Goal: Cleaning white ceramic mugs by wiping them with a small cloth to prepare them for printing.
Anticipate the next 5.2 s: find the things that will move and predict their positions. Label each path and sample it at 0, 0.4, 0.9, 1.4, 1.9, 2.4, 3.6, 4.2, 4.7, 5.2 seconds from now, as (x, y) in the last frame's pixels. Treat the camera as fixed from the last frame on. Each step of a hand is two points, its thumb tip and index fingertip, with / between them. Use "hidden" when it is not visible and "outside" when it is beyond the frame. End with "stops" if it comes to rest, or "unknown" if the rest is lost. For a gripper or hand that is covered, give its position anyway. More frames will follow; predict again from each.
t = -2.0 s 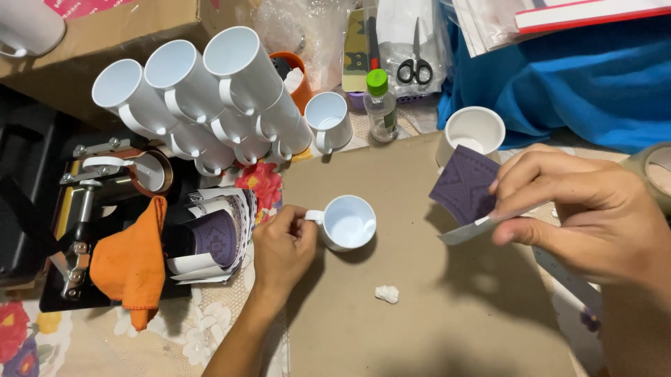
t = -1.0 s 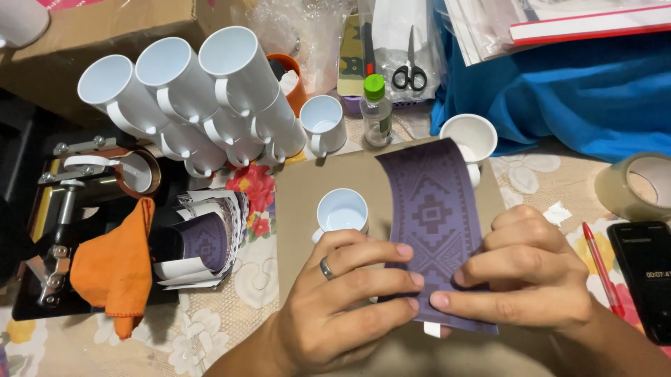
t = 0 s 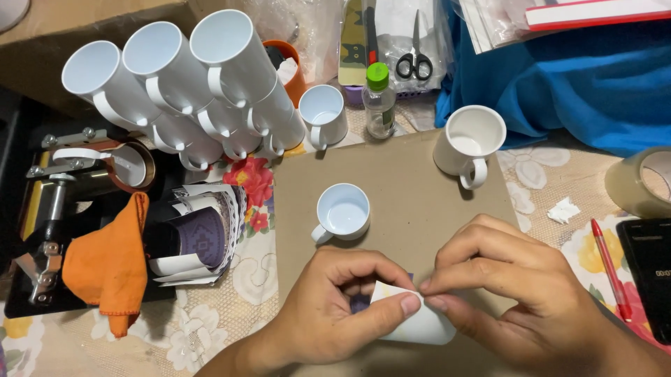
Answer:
purple patterned transfer paper: (411, 316) (410, 315) (410, 323) (411, 329) (413, 337) (414, 340) (406, 332) (407, 334) (396, 332) (391, 304)
small piece of white tape: (426, 298) (424, 298) (422, 297) (424, 300) (428, 308) (430, 313) (423, 301) (427, 300) (418, 289) (410, 279)
left hand: (417, 300)/(412, 302) (415, 300)/(413, 299) (413, 297)/(407, 299) (413, 298)/(408, 302) (415, 302)/(408, 308) (416, 307)/(407, 311) (411, 311)/(402, 308) (419, 314)/(412, 320) (411, 304)/(407, 308) (396, 275)/(395, 275)
right hand: (435, 303)/(422, 288) (432, 302)/(424, 286) (438, 292)/(429, 295) (440, 290)/(432, 303) (440, 293)/(435, 318) (441, 296)/(443, 326) (434, 298)/(412, 280) (433, 319)/(437, 308) (416, 307)/(421, 296) (419, 277)/(414, 269)

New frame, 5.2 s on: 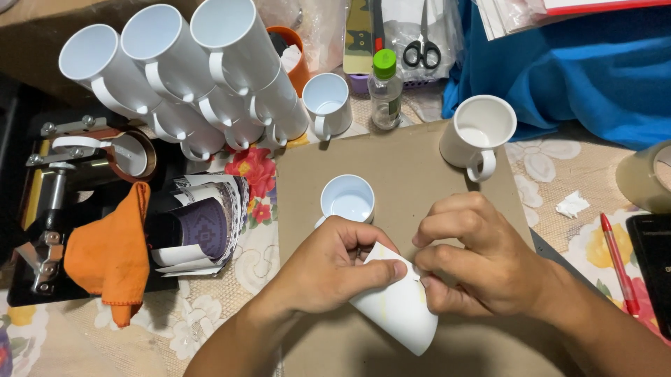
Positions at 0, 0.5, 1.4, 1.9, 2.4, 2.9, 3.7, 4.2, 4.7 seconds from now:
purple patterned transfer paper: (397, 299) (398, 298) (397, 278) (360, 255) (359, 238) (387, 203) (375, 195) stops
small piece of white tape: (417, 274) (418, 272) (444, 243) hidden hidden hidden (451, 247) hidden hidden
left hand: (403, 270)/(401, 270) (401, 267)/(400, 267) (388, 266)/(384, 267) (301, 228)/(306, 232) (314, 205)/(325, 207) (368, 248)/(377, 201) (388, 233)/(387, 215) (405, 244)/(396, 233) (401, 244)/(392, 241)
right hand: (428, 273)/(422, 264) (431, 279)/(424, 266) (455, 243)/(456, 239) (443, 198)/(427, 207) (407, 236)/(398, 191) (419, 223)/(415, 226) (411, 239)/(426, 232) (421, 221)/(419, 218) (419, 227)/(419, 225)

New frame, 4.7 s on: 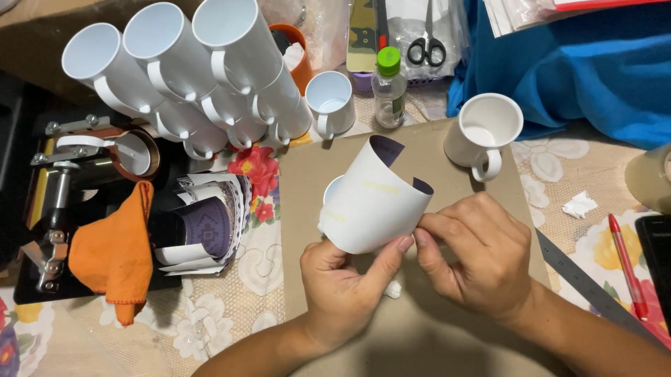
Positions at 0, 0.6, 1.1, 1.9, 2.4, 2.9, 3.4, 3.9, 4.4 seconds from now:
purple patterned transfer paper: (375, 199) (374, 202) (374, 202) (367, 209) (366, 207) (371, 211) (376, 210) (375, 211) (190, 146)
small piece of white tape: hidden hidden hidden hidden hidden (455, 245) (465, 237) (474, 231) (434, 215)
left hand: (404, 246)/(394, 242) (403, 246)/(397, 234) (407, 250)/(399, 244) (410, 252)/(397, 241) (404, 246)/(394, 233) (409, 248)/(400, 230) (406, 242)/(397, 223) (399, 239)/(388, 217) (203, 185)/(129, 166)
right hand: (422, 228)/(422, 226) (425, 234)/(427, 231) (426, 233)/(429, 229) (425, 235)/(426, 229) (432, 229)/(431, 222) (432, 232)/(441, 238) (444, 226)/(448, 235) (454, 219)/(460, 229) (449, 215)/(454, 191)

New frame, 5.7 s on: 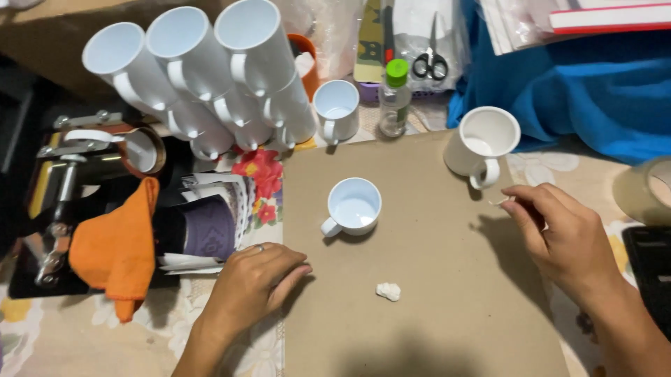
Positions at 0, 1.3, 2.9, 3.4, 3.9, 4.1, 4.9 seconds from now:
white mug: hidden hidden hidden hidden hidden (218, 138) (292, 183)
small piece of white tape: (501, 201) (561, 218) hidden hidden hidden hidden hidden
left hand: (308, 268)/(303, 263) (322, 272)/(316, 265) (8, 54)/outside unknown
right hand: (508, 207)/(508, 195) (569, 234)/(563, 225) (571, 217)/(589, 199) (579, 220)/(591, 206) (592, 226)/(586, 219) (585, 221)/(587, 216) (381, 319)/(389, 278)

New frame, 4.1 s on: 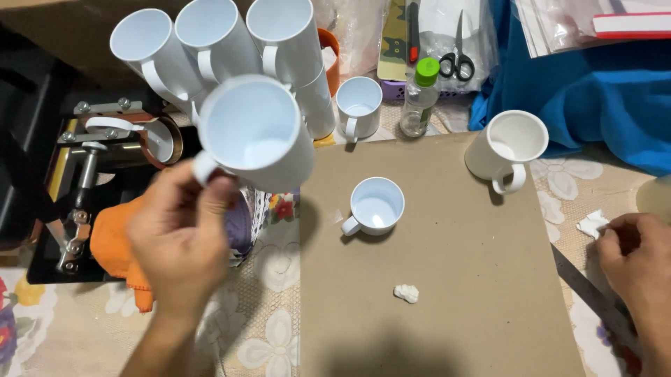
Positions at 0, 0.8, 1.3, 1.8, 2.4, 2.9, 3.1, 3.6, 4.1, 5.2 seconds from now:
white mug: (376, 206) (379, 203) (384, 219) (394, 212) (408, 216) (416, 224) (421, 225) (422, 226) (419, 244) (422, 242)
white mug: (255, 133) (315, 181) stops
small white cloth wad: (406, 293) (406, 293) (401, 298) (430, 241) (440, 203) (433, 211) (425, 210) (408, 206) (415, 217) hidden
left hand: (224, 178)/(217, 167) (350, 229)/(346, 222) (359, 222)/(346, 236) (374, 210)/(362, 218) (385, 203)/(383, 217) (396, 200)/(391, 197) (411, 214)/(412, 193) (403, 213)/(407, 200) (412, 227)/(410, 216) (399, 257)/(407, 271)
right hand: (608, 233)/(610, 227) (404, 322)/(413, 282) (406, 303)/(409, 305) (439, 252)/(436, 255) (441, 214)/(442, 186) (433, 219)/(441, 198) (427, 218)/(433, 199) (395, 270)/(431, 178) (396, 285)/(413, 213) (403, 270)/(414, 215)

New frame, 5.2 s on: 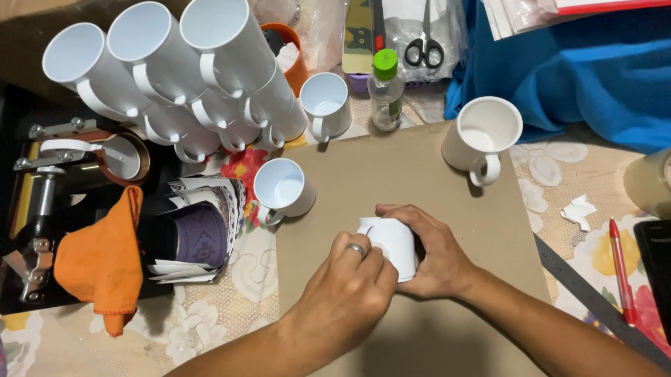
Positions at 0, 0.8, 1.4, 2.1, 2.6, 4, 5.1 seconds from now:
small white cloth wad: hidden (384, 232) (390, 262) (378, 249) (407, 310) (367, 294) hidden
left hand: (366, 268)/(375, 282) (372, 250)/(384, 241) (378, 272)/(391, 270) (363, 265)/(377, 258) (399, 317)/(411, 319) (362, 303)/(372, 303) (360, 258)/(374, 252)

